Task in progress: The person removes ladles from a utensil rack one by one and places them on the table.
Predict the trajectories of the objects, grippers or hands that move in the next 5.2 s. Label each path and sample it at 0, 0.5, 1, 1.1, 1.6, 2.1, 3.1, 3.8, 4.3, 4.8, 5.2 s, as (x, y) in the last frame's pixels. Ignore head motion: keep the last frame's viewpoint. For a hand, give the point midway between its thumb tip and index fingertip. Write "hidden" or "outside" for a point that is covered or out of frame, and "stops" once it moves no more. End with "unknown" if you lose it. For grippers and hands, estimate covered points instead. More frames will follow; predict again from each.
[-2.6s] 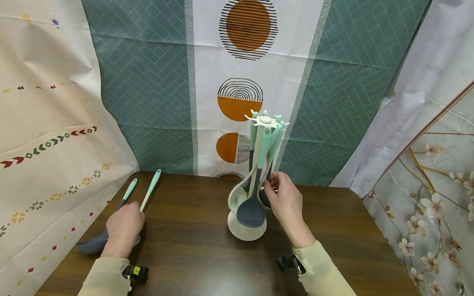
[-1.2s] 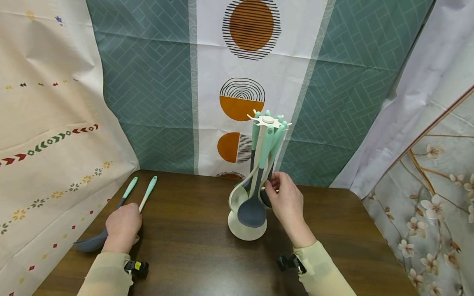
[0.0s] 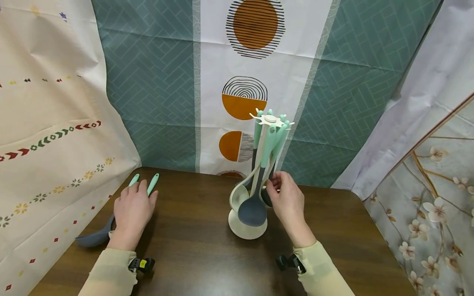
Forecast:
left hand: (147, 188) (163, 180) (182, 178) (186, 178) (204, 177) (222, 178) (247, 188) (251, 186) (253, 188) stops
right hand: (269, 181) (268, 181) (269, 182) (270, 182) (277, 173) (275, 170) (274, 173) (272, 175) stops

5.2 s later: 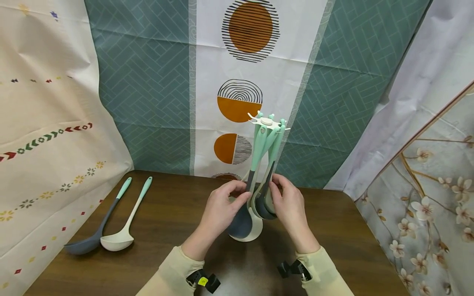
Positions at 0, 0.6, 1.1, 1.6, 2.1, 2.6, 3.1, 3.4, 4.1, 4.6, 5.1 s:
dark gray ladle with mint handle: (249, 182) (246, 182) (244, 182) (242, 182) (235, 182) (225, 180) (216, 178) (209, 179) (189, 184) (185, 186) (179, 188)
left hand: (248, 193) (244, 194) (241, 193) (239, 194) (233, 195) (224, 193) (214, 191) (207, 190) (187, 193) (182, 194) (176, 196)

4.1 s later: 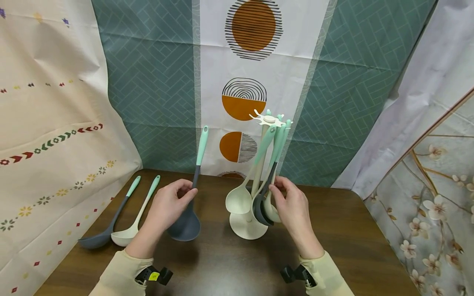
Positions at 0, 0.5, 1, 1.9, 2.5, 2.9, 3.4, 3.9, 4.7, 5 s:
dark gray ladle with mint handle: (195, 182) (193, 183) (192, 185) (179, 195) (171, 203) (169, 207) (166, 210) (165, 211) stops
left hand: (193, 191) (188, 192) (182, 193) (169, 205) (164, 213) (160, 216) stops

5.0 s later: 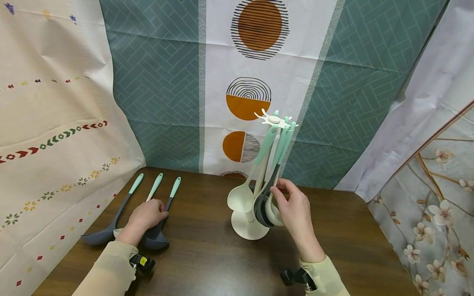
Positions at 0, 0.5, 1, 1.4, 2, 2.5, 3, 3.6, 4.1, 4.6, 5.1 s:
left hand: (161, 216) (161, 216) (162, 208) (166, 202) (176, 196) (192, 192) (209, 188) (229, 185) (241, 183) (248, 179) (251, 181)

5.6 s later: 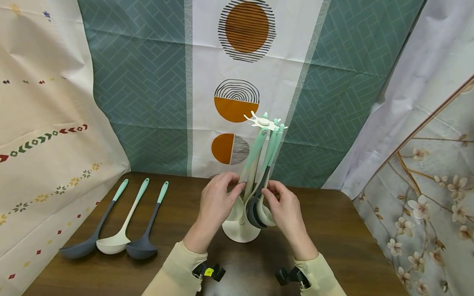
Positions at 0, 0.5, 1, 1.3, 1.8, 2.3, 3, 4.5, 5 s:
cream ladle with mint handle: (243, 178) (243, 178) (242, 179) (242, 180) (242, 181) (241, 182) (229, 182) (192, 194) (187, 200)
left hand: (240, 184) (241, 185) (241, 187) (240, 188) (240, 189) (240, 192) (228, 195) (190, 199) (185, 205)

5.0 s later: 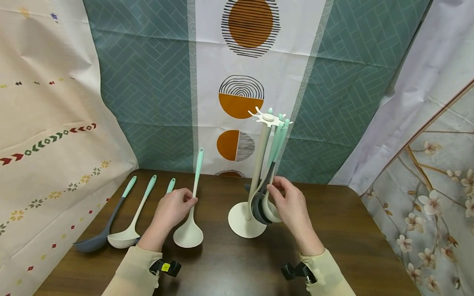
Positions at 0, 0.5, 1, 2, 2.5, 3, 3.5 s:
cream ladle with mint handle: (193, 197) (188, 205) (185, 209) (183, 214) stops
left hand: (191, 202) (185, 211) (181, 217) (179, 220) (180, 222) (179, 222) (177, 213)

